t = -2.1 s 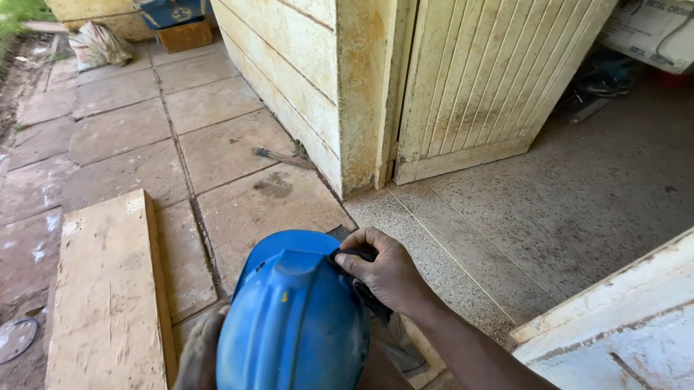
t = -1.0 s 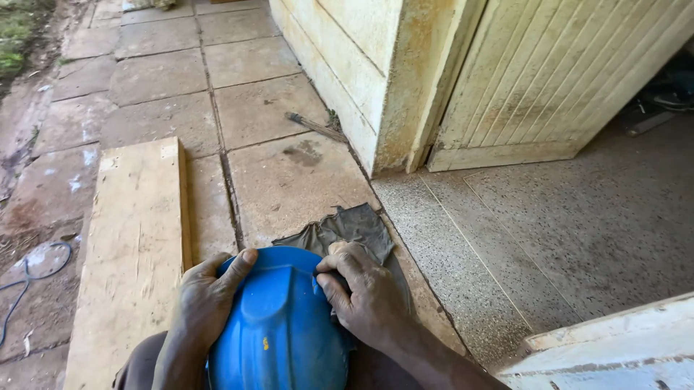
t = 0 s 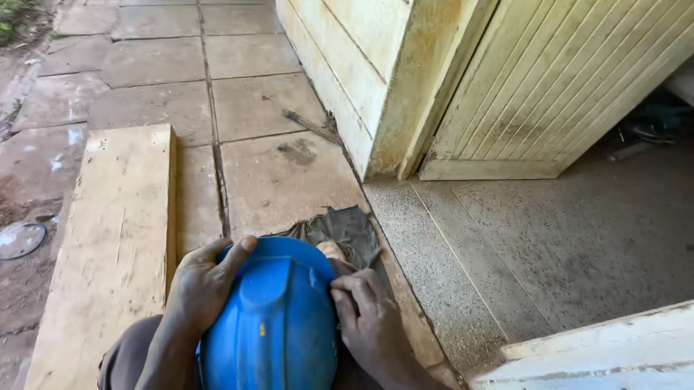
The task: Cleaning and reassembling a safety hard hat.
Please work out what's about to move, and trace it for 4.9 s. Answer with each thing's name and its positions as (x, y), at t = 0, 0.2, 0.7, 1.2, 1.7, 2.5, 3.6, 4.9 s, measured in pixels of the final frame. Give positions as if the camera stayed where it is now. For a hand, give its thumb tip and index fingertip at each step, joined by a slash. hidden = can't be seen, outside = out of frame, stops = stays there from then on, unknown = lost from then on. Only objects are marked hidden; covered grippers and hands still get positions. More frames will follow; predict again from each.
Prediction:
blue hard hat: (269, 320) (272, 314) (275, 338) (291, 334) (294, 342) (294, 347) (258, 329) (260, 326)
black wiping cloth: (345, 305) (331, 277) (342, 311) (379, 348) (353, 321) (343, 318) (326, 301) (302, 326)
left hand: (254, 250)/(249, 263) (249, 243)/(248, 257) (268, 251)/(257, 266) (289, 267)/(266, 267) (288, 269)/(264, 280) (288, 269)/(263, 280) (191, 280)/(201, 298) (214, 258)/(217, 280)
right hand: (337, 299)/(337, 293) (313, 263)/(315, 257) (319, 291)/(319, 277) (346, 307)/(347, 318) (334, 304)/(340, 290) (334, 307)/(336, 294) (310, 294)/(312, 286) (280, 318)/(280, 301)

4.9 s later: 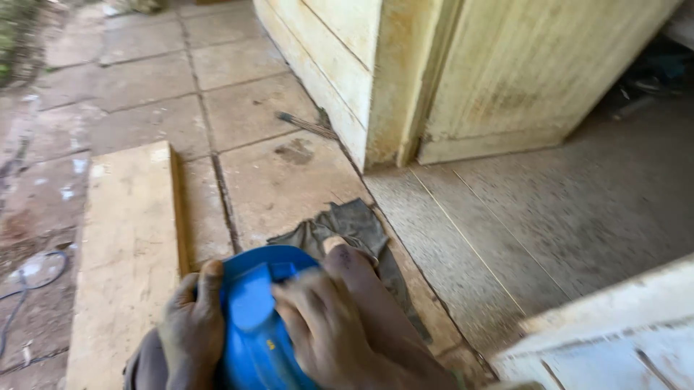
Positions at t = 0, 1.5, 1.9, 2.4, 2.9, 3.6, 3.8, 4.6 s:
blue hard hat: (264, 320) (245, 318) (281, 310) (279, 319) (286, 325) (295, 341) (290, 333) (302, 310)
black wiping cloth: (298, 314) (260, 308) (355, 316) (325, 300) (306, 278) (265, 275) (354, 310) (338, 252)
left hand: (209, 261)/(217, 281) (197, 254)/(226, 274) (201, 250)/(226, 266) (210, 254)/(230, 267) (221, 257)/(238, 261) (250, 261)/(264, 263) (247, 258)/(261, 269) (210, 243)/(238, 244)
right hand: (276, 309)/(274, 293) (233, 306)/(238, 297) (346, 302)/(341, 292) (306, 280)/(311, 265) (294, 261)/(301, 254) (250, 272)/(253, 260) (327, 290)/(331, 285) (295, 240)/(301, 233)

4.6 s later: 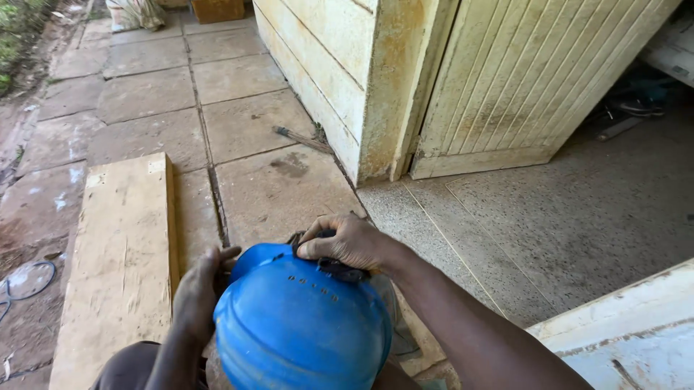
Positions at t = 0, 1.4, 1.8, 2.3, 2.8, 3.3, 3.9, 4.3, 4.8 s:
blue hard hat: (301, 323) (311, 367) (314, 367) (303, 375) (299, 350) (293, 333) (287, 348) (280, 359) (291, 354)
black wiping cloth: (338, 266) (387, 364) (376, 333) (350, 318) (411, 364) (383, 294) (369, 308) (334, 319) (336, 306)
left hand: (218, 254)/(243, 256) (313, 296)/(295, 319) (313, 297)/(295, 323) (305, 296)/(299, 313) (276, 265)/(276, 285) (249, 255)/(252, 272) (284, 285)/(277, 296) (285, 286)/(277, 302) (284, 286)/(279, 295)
right hand: (298, 253)/(304, 247) (356, 351)/(356, 347) (356, 340)/(366, 331) (334, 314)/(338, 312) (381, 337)/(385, 329) (358, 267)/(353, 259) (350, 305)/(345, 298) (319, 308)/(318, 301) (323, 298)/(324, 290)

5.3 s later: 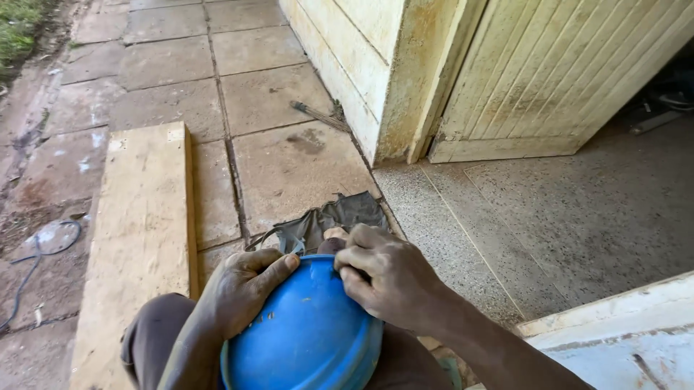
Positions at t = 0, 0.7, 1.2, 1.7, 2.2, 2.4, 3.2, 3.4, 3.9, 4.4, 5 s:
blue hard hat: (306, 330) (312, 333) (314, 334) (301, 312) (333, 304) (310, 297) (296, 269) (276, 258) (280, 254) (290, 241) (305, 255)
black wiping cloth: (358, 277) (290, 257) (272, 263) (388, 299) (369, 240) (361, 308) (317, 294) (299, 219) (363, 238) (322, 206) (282, 196)
left hand: (297, 256)/(293, 274) (266, 236)/(290, 243) (247, 240)/(279, 244) (284, 252)/(288, 264) (281, 258)/(298, 265) (284, 258)/(301, 264) (236, 237)/(253, 241) (211, 236)/(234, 232) (205, 240)/(224, 239) (214, 228)/(245, 232) (234, 233)/(269, 239)
right hand: (346, 276)/(346, 268) (284, 271)/(285, 254) (275, 278)/(282, 259) (381, 285)/(380, 272) (368, 237)/(356, 233) (370, 312)/(373, 272) (298, 323)/(326, 252) (305, 233)/(310, 187) (368, 211)/(354, 220) (334, 219)/(356, 211) (272, 199)/(280, 160)

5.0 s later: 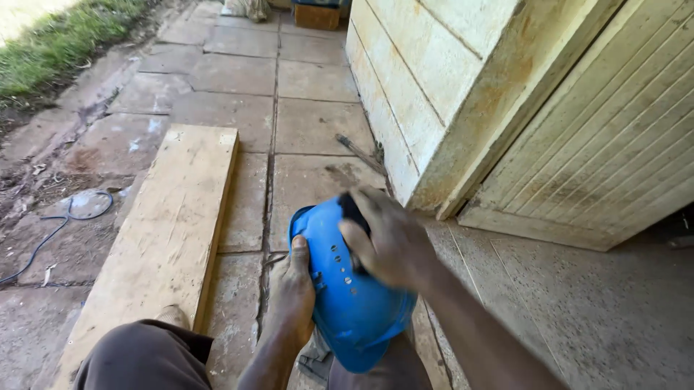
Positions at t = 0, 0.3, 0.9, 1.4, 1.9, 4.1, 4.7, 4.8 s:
blue hard hat: (352, 284) (355, 296) (391, 302) (363, 279) (371, 308) hidden (340, 326) (330, 329)
black wiping cloth: (354, 222) (334, 217) (357, 242) (401, 307) (369, 253) (410, 291) (409, 292) (410, 326)
left hand: (293, 244)/(320, 258) (293, 247)/(322, 257) (328, 256)/(362, 263) (300, 254)/(327, 258) (310, 270)/(329, 281) unknown
right hand: (346, 223)/(359, 187) (321, 242)/(329, 228) (353, 239)/(349, 227) (371, 355)/(368, 312) (359, 248)/(358, 240) (377, 326)/(409, 267) (411, 293)/(400, 281) (414, 325)/(412, 302)

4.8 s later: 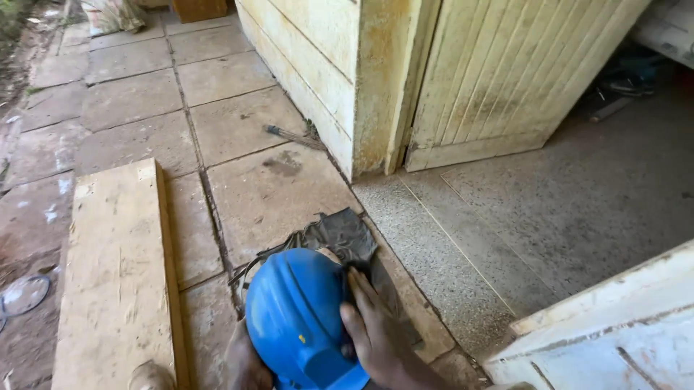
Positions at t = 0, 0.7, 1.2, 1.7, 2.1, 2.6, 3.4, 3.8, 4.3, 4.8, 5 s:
blue hard hat: (304, 323) (313, 305) (312, 306) (318, 309) (324, 305) (316, 307) (317, 301) (313, 300) (315, 297) (318, 294) (320, 292)
black wiping cloth: (354, 298) (373, 316) (374, 340) (387, 326) (398, 328) (382, 325) (382, 325) (376, 321) (382, 348) (381, 334) (384, 343)
left hand: (258, 341)/(271, 337) (243, 297)/(263, 301) (241, 294)/(265, 296) (246, 295)/(266, 294) (253, 295)/(275, 302) (248, 294)/(272, 297) (247, 293)/(269, 299) (247, 290)/(266, 298) (246, 289)/(265, 294) (244, 290)/(260, 292) (245, 289)/(265, 295)
right hand: (353, 297)/(353, 273) (375, 329)/(378, 317) (368, 317)/(360, 323) (381, 310)/(379, 309) (387, 306)/(388, 299) (375, 321)/(385, 306) (370, 321)/(375, 310) (367, 300)/(370, 288) (371, 326)/(373, 319) (369, 314)/(370, 308) (370, 335)/(367, 310)

